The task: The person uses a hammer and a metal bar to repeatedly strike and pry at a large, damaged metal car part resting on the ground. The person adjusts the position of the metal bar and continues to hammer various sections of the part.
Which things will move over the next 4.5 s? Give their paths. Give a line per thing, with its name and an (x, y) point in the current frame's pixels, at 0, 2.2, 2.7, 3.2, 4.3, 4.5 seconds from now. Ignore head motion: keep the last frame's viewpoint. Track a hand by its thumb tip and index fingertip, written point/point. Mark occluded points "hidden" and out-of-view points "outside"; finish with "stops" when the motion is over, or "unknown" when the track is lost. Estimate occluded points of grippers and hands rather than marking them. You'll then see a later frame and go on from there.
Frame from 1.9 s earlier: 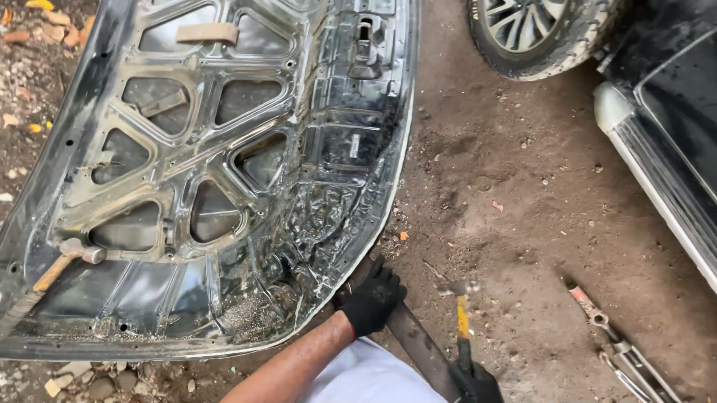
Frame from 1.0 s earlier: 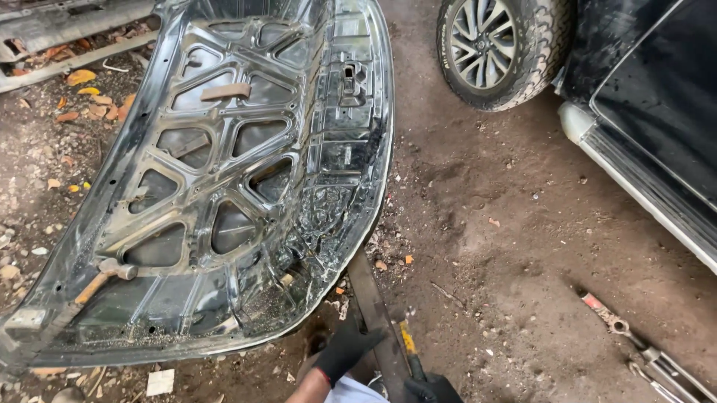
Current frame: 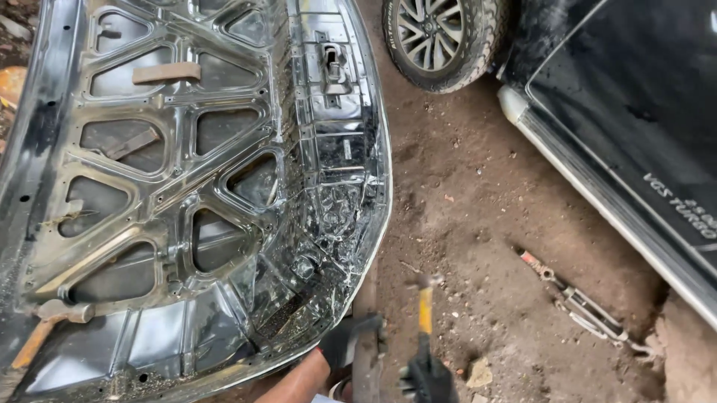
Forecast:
yellow-handled ball-peen hammer: (425, 330) hidden hidden (477, 154) (427, 122) (434, 127)
long flat rusty metal bar: (366, 347) (494, 273) (485, 279) (454, 237) (451, 205) (450, 184)
left hand: (379, 317)/(384, 322) (471, 230)/(460, 232) (459, 235)/(422, 255) (465, 219)/(438, 237) (467, 195)/(445, 221) (464, 179)/(443, 204)

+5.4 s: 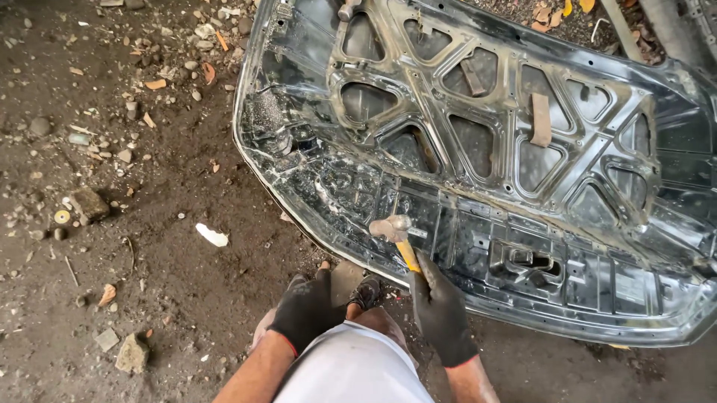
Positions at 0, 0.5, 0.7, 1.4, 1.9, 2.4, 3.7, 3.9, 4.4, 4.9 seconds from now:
yellow-handled ball-peen hammer: (414, 266) (400, 266) (438, 265) (394, 278) (396, 275) (403, 276) (406, 266) (383, 262) (388, 258) (428, 286)
long flat rusty metal bar: (343, 285) (340, 288) (339, 284) (328, 291) (325, 284) (325, 284) (327, 281) (321, 278) (325, 282) (327, 278)
left hand: (350, 309)/(323, 265) (350, 309)/(318, 264) (347, 306)/(316, 272) (338, 309)/(309, 268) (333, 309)/(309, 272) (333, 300)/(311, 274) (329, 304)/(310, 275) (325, 302)/(307, 278) (331, 300)/(305, 279) (342, 301)/(311, 260)
right hand: (413, 276)/(418, 252) (403, 274)/(405, 249) (424, 275)/(429, 244) (400, 275)/(402, 252) (399, 277)/(404, 251) (405, 281)/(406, 258) (390, 269)/(394, 256) (383, 264)/(389, 253) (388, 259)/(392, 251) (419, 284)/(411, 285)

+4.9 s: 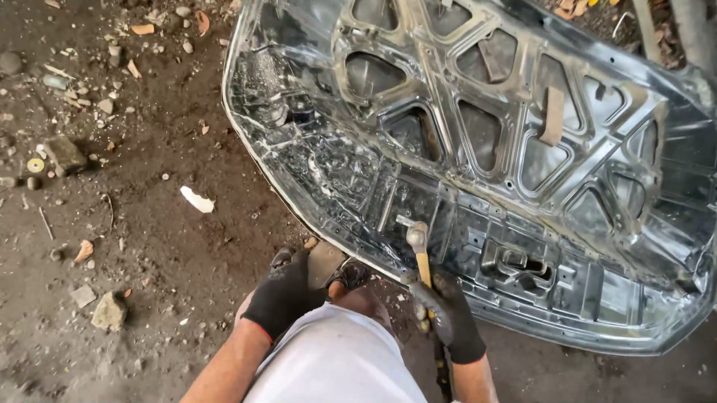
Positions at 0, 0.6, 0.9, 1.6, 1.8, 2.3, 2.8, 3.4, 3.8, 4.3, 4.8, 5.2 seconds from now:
yellow-handled ball-peen hammer: (426, 285) (391, 264) (413, 263) (386, 267) (412, 248) (395, 266) (406, 216) (414, 223) (402, 254) (409, 264) (389, 276) (385, 258)
left hand: (335, 291)/(308, 245) (342, 290)/(314, 251) (336, 290)/(309, 249) (326, 281)/(309, 254) (328, 281)/(311, 259) (327, 290)/(304, 260) (328, 289)/(303, 263) (326, 283)/(308, 264) stops
right hand: (416, 283)/(408, 282) (400, 261)/(393, 257) (406, 261)/(396, 254) (388, 266)/(384, 268) (410, 255)/(399, 255) (397, 264)/(394, 255) (415, 221)/(410, 207) (417, 222)/(407, 214) (402, 257)/(396, 256) (407, 274)/(402, 263) (380, 277)/(373, 269) (380, 256)/(374, 263)

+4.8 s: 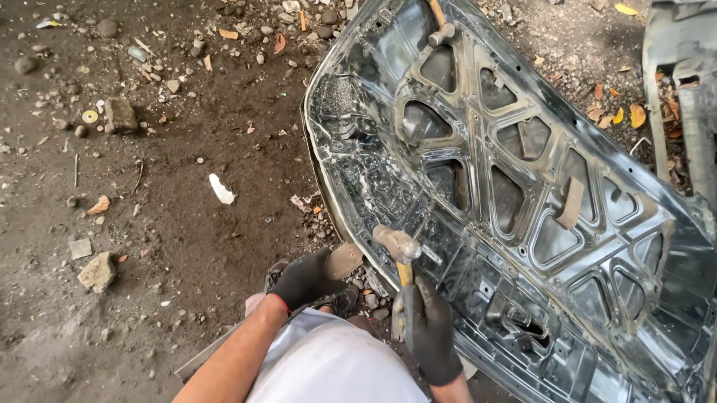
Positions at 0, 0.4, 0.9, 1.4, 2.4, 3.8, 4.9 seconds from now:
yellow-handled ball-peen hammer: (408, 289) (404, 274) (456, 332) (492, 339) (507, 351) (448, 317) (448, 317)
long flat rusty metal bar: (336, 266) (336, 272) (319, 267) (309, 273) (336, 269) (251, 282) (271, 253)
left hand: (346, 288)/(333, 261) (345, 293)/(332, 266) (335, 289)/(318, 256) (314, 298)/(296, 262) (338, 296)/(323, 269) (322, 281)/(316, 257) (209, 326)/(231, 346)
right hand: (404, 285)/(397, 278) (404, 269)/(394, 276) (434, 318)/(443, 307) (467, 328)/(480, 318) (451, 329)/(466, 318) (160, 311)/(150, 300) (202, 319)/(227, 309)

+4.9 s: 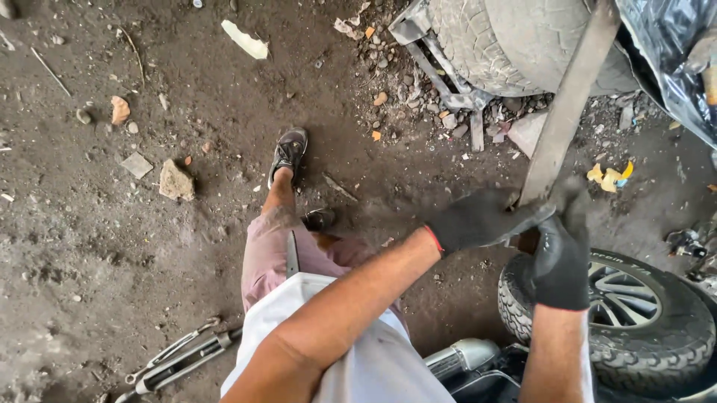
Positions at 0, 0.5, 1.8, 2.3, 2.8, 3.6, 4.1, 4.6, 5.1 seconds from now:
yellow-handled ball-peen hammer: (709, 81) (709, 81) (709, 81) (645, 124) (615, 135) (411, 282) (352, 219) (372, 187) (403, 133)
long flat rusty metal bar: (566, 112) (581, 108) (568, 131) (598, 142) (636, 127) (608, 234) (542, 302) (557, 318) (552, 307)
left hand: (544, 210)/(540, 214) (583, 222)/(579, 199) (604, 288)/(634, 181) (629, 288)/(648, 173) (608, 223)/(684, 159) (578, 335)/(605, 337) (534, 299)/(560, 317) (530, 319)/(559, 332) (527, 311)/(555, 318)
right hand: (529, 207)/(531, 188) (572, 180)/(586, 142) (587, 227)/(597, 192) (638, 160)/(672, 135) (612, 149)/(622, 140) (384, 280)/(374, 281) (365, 213)/(362, 206) (387, 192)/(387, 184) (422, 145)/(420, 137)

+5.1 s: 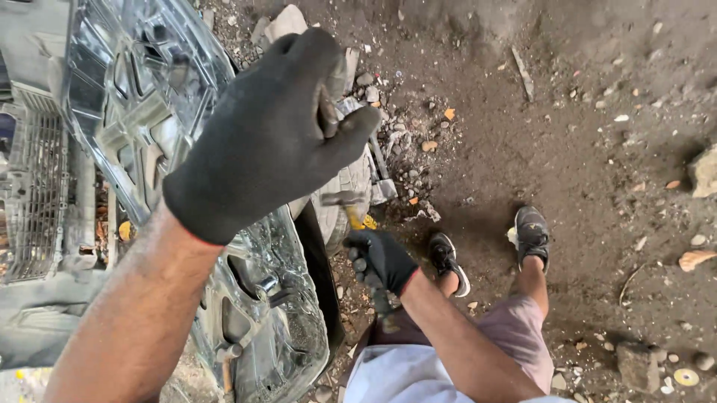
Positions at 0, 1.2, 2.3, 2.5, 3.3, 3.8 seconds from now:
yellow-handled ball-peen hammer: (363, 246) (372, 241) (348, 250) (383, 221) (380, 226) (349, 253)
long flat rusty metal bar: (328, 112) (356, 118) (350, 123) (320, 130) (352, 139) (369, 151)
left hand: (372, 118)/(335, 85) (380, 101)/(362, 87) (388, 122)/(360, 96) (374, 142)/(342, 117) (406, 161)/(373, 130) (407, 160)/(377, 129)
right hand: (355, 233)/(351, 243) (357, 235)/(360, 250) (346, 231)/(353, 239) (363, 224)/(365, 229) (360, 226)/(364, 233) (343, 231)/(352, 241)

